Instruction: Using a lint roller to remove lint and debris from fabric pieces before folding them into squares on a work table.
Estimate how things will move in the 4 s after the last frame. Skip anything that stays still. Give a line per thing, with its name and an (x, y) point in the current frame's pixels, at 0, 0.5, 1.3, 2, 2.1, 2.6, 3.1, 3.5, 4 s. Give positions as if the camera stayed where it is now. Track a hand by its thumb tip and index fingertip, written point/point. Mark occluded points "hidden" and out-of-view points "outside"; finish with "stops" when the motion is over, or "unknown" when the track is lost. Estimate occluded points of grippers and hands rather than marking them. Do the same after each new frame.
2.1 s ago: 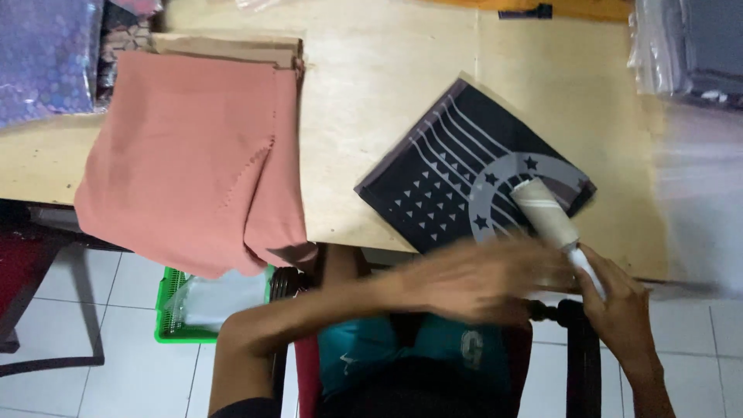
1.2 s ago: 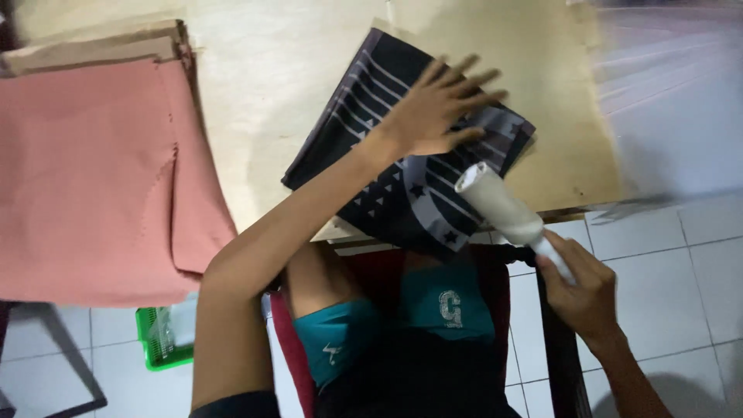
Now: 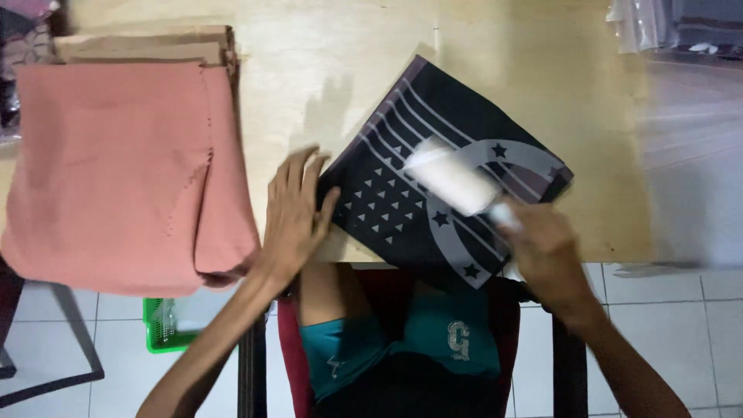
white lint roller: (464, 186) (417, 132) (541, 116) (568, 62) (602, 1) (576, 103) (511, 247) (536, 214) (554, 158)
folded black patterned cloth: (445, 174) (445, 174) (445, 179) (458, 155) (474, 119) (477, 71) (454, 184) (450, 180) (446, 177)
left hand: (339, 193)/(328, 154) (344, 251)/(335, 213) (428, 81)/(441, 58) (417, 30)/(419, 22) outside (360, 133)/(373, 139) (383, 289)/(382, 262) (416, 297)/(429, 251) (510, 89)/(520, 63)
right hand: (502, 226)/(504, 221) (446, 162)/(456, 153) (551, 159)/(555, 162) (587, 124)/(605, 128) (620, 81)/(641, 79) (620, 139)/(643, 158) (526, 289)/(548, 261) (538, 273)/(550, 264) (524, 217)/(562, 217)

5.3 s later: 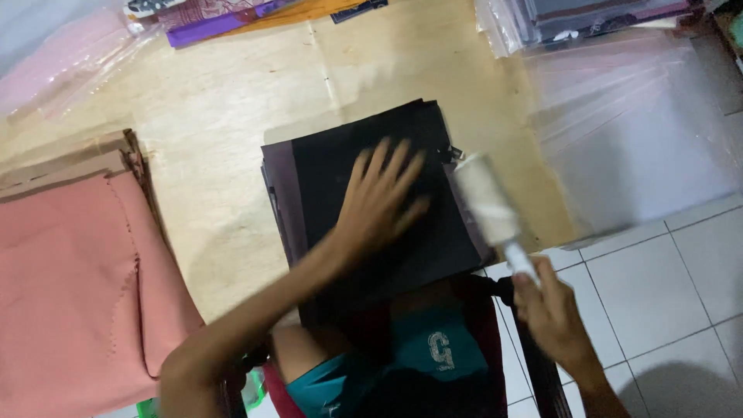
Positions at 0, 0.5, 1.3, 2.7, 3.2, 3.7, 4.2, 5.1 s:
white lint roller: (495, 216) (508, 245) (364, 91) (296, 128) (330, 122) (366, 122) (395, 192) (407, 232)
left hand: (427, 204)/(423, 156) (371, 303)/(349, 245) (307, 163)/(295, 145) (361, 320)/(373, 288) (359, 321)/(374, 290) (365, 336)/(377, 288) (359, 214)/(325, 171) (374, 262)/(340, 204)
right hand: (521, 276)/(516, 278) (520, 302)/(528, 281) (396, 122)/(399, 104) (330, 128)/(336, 118) (367, 129)/(372, 113) (404, 140)/(414, 136) (424, 239)/(425, 226) (431, 283)/(430, 256)

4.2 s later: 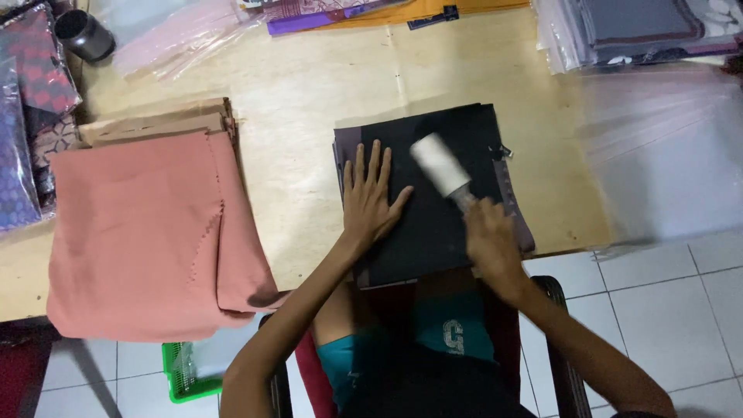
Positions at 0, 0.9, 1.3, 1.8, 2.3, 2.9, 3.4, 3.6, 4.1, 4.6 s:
white lint roller: (447, 175) (458, 209) (509, 220) (451, 242) (523, 236) (485, 267) (429, 211) (375, 216) (355, 105) (368, 181)
left hand: (414, 189)/(389, 149) (426, 229)/(402, 176) (429, 254)/(403, 190) (431, 256)/(405, 191) (429, 255)/(404, 192) (426, 252)/(398, 189) (427, 311)/(417, 257) (422, 315)/(413, 261) (427, 325)/(414, 259) (383, 141)/(379, 149)
right hand: (469, 220)/(469, 209) (474, 254)/(474, 232) (513, 267)/(518, 249) (470, 287)/(469, 270) (526, 278)/(529, 262) (494, 310)/(497, 292) (473, 243)/(469, 219) (418, 209)/(406, 197) (394, 111)/(382, 98) (408, 182)/(392, 166)

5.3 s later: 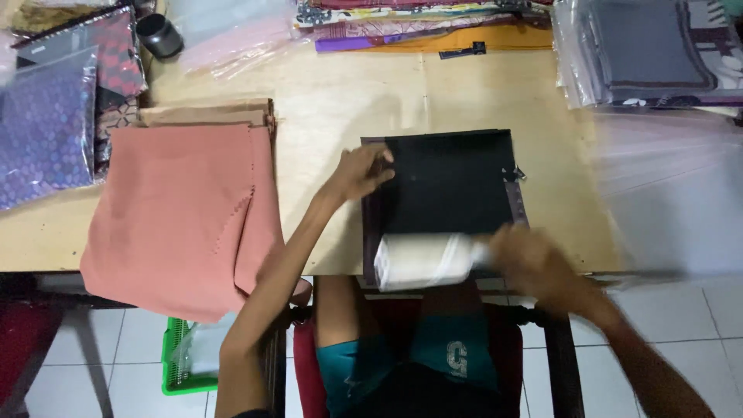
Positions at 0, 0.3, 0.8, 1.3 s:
white lint roller: (441, 258) (433, 83) (378, 69) (388, 72)
left hand: (393, 175)/(391, 162) (385, 230)/(383, 208) (387, 233)/(373, 208) (382, 280)/(399, 252)
right hand: (499, 263)/(493, 266) (462, 101)/(456, 86) (412, 85)/(405, 59) (477, 300)/(463, 240)

